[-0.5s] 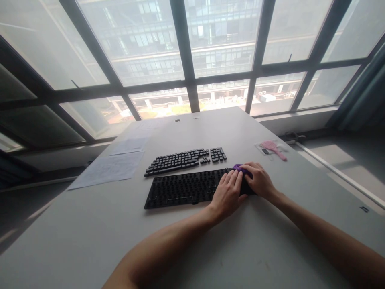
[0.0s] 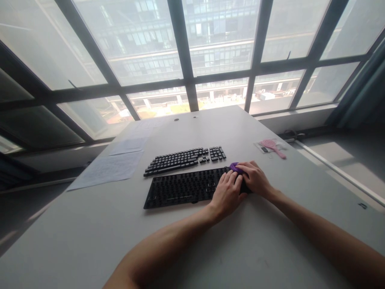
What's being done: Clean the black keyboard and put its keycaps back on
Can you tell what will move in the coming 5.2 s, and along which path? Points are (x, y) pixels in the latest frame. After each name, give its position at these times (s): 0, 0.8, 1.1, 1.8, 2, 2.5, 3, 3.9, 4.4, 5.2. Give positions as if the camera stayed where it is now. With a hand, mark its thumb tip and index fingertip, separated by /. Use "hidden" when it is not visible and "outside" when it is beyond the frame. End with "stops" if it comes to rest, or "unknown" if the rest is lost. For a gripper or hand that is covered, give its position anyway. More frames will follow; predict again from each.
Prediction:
left hand: (246, 194)/(243, 177) (246, 193)/(244, 180) (246, 194)/(245, 185) stops
right hand: (244, 172)/(236, 167) (248, 168)/(240, 162) (243, 170)/(234, 167) (240, 172)/(231, 169) (245, 168)/(237, 166) (250, 167)/(241, 164) (250, 168)/(241, 166) (246, 171)/(237, 170) (245, 170)/(236, 167) (248, 169)/(239, 166)

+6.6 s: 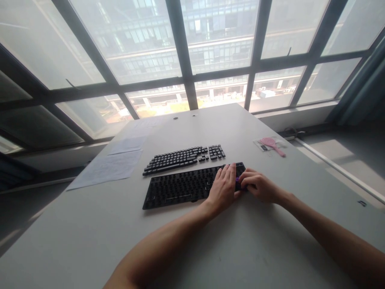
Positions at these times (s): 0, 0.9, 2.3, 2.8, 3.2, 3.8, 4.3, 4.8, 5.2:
purple cloth: (238, 181) hidden hidden (233, 171) (202, 171) (178, 182) (158, 184) (160, 197) (167, 197)
left hand: (243, 190)/(236, 164) (239, 185)/(238, 166) (244, 192)/(243, 183) (214, 188)/(213, 181) (167, 205)/(160, 189) (164, 210)/(152, 190) (163, 214)/(151, 193) (156, 212)/(138, 190) (158, 214)/(152, 191)
right hand: (247, 184)/(242, 191) (244, 189)/(238, 194) (248, 180)/(241, 183) (244, 177)/(237, 177) (212, 174)/(205, 175) (188, 187)/(181, 190) (165, 188)/(158, 191) (148, 214)/(145, 221) (170, 204)/(162, 207)

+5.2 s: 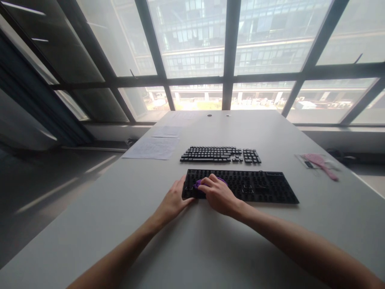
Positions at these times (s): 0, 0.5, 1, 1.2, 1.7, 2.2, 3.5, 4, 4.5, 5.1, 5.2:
purple cloth: (205, 184) (228, 174) (235, 177) (248, 175) (247, 183) (290, 187) (269, 180) (213, 182) (197, 182) (249, 188) (254, 188)
left hand: (192, 197)/(190, 175) (192, 197)/(189, 176) (192, 196)/(190, 176) (192, 196)/(189, 176) (192, 195)/(189, 175) (192, 195)/(188, 175) (192, 195)/(185, 174) (198, 199)/(192, 176) (198, 198)/(189, 175) (240, 177)/(238, 181) (249, 174)/(245, 178)
right hand: (207, 191)/(199, 192) (234, 176)/(227, 179) (243, 179)/(237, 184) (254, 175)/(249, 178) (255, 192)/(240, 189) (296, 189)/(286, 182) (274, 183)/(264, 181) (214, 187)/(206, 186) (201, 186)/(194, 184) (248, 171)/(241, 169) (261, 169)/(249, 172)

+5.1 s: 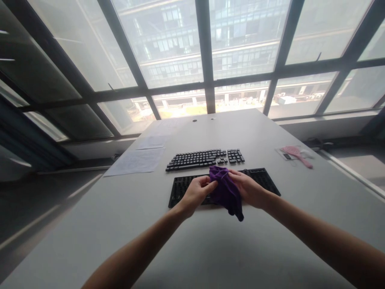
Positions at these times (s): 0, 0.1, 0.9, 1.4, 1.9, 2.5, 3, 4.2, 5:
purple cloth: (226, 191) (230, 190) (321, 183) (324, 188) (332, 180) (324, 182) (324, 182) (324, 182) hidden
left hand: (219, 181)/(219, 185) (227, 177)/(225, 181) (304, 164)/(301, 159) (298, 163)/(300, 165) (236, 156)/(235, 158) (183, 174)/(184, 168) (177, 194)/(176, 185) (168, 172)/(168, 169) (163, 172)/(163, 171)
right hand: (226, 174)/(221, 172) (238, 170)/(229, 174) (339, 188)/(337, 175) (297, 185)/(302, 175) (310, 177)/(313, 169) (245, 167)/(243, 163) (257, 163)/(252, 163) (246, 155)/(243, 157) (170, 172)/(170, 172)

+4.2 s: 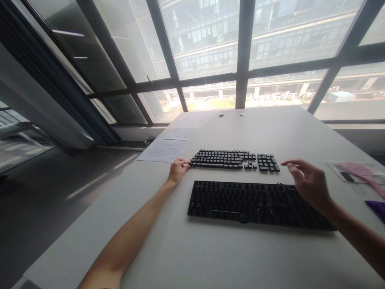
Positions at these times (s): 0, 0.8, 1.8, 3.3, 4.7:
small black keycap: (189, 164) (187, 164) (190, 209) (192, 210) (193, 209)
small black keycap: (194, 165) (191, 162) (195, 209) (195, 211) (198, 209)
left hand: (191, 166)/(191, 163) (186, 166)/(186, 164) (189, 209)/(192, 207) (189, 211)/(193, 210) (190, 212)/(193, 215)
right hand: (288, 166)/(282, 167) (193, 166)/(193, 167) (197, 210)/(197, 210) (196, 213)/(195, 217) (202, 203)/(202, 210)

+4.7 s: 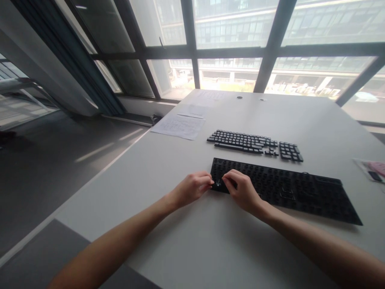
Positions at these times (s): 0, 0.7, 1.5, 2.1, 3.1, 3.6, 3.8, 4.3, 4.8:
black spacebar keycap: (231, 147) (231, 147) (234, 148) (228, 147) (248, 169) (249, 175) (249, 177) (243, 186) (243, 190)
small black keycap: (216, 144) (216, 144) (218, 145) (224, 176) (228, 187) (228, 187) hidden hidden hidden
left hand: (211, 185)/(213, 188) (204, 166)/(206, 165) (216, 148)/(218, 146) (223, 177)/(222, 174) (226, 189)/(228, 190) (227, 189)/(229, 191) (226, 189)/(229, 187) (224, 180)/(231, 179) (234, 190)/(239, 188)
right hand: (225, 178)/(224, 184) (231, 167)/(229, 170) (232, 148)/(231, 150) (229, 150)/(228, 149) (249, 175)/(249, 174) (250, 179)/(249, 179) (252, 180)/(250, 180) (247, 189)/(246, 190) (247, 191)/(247, 193)

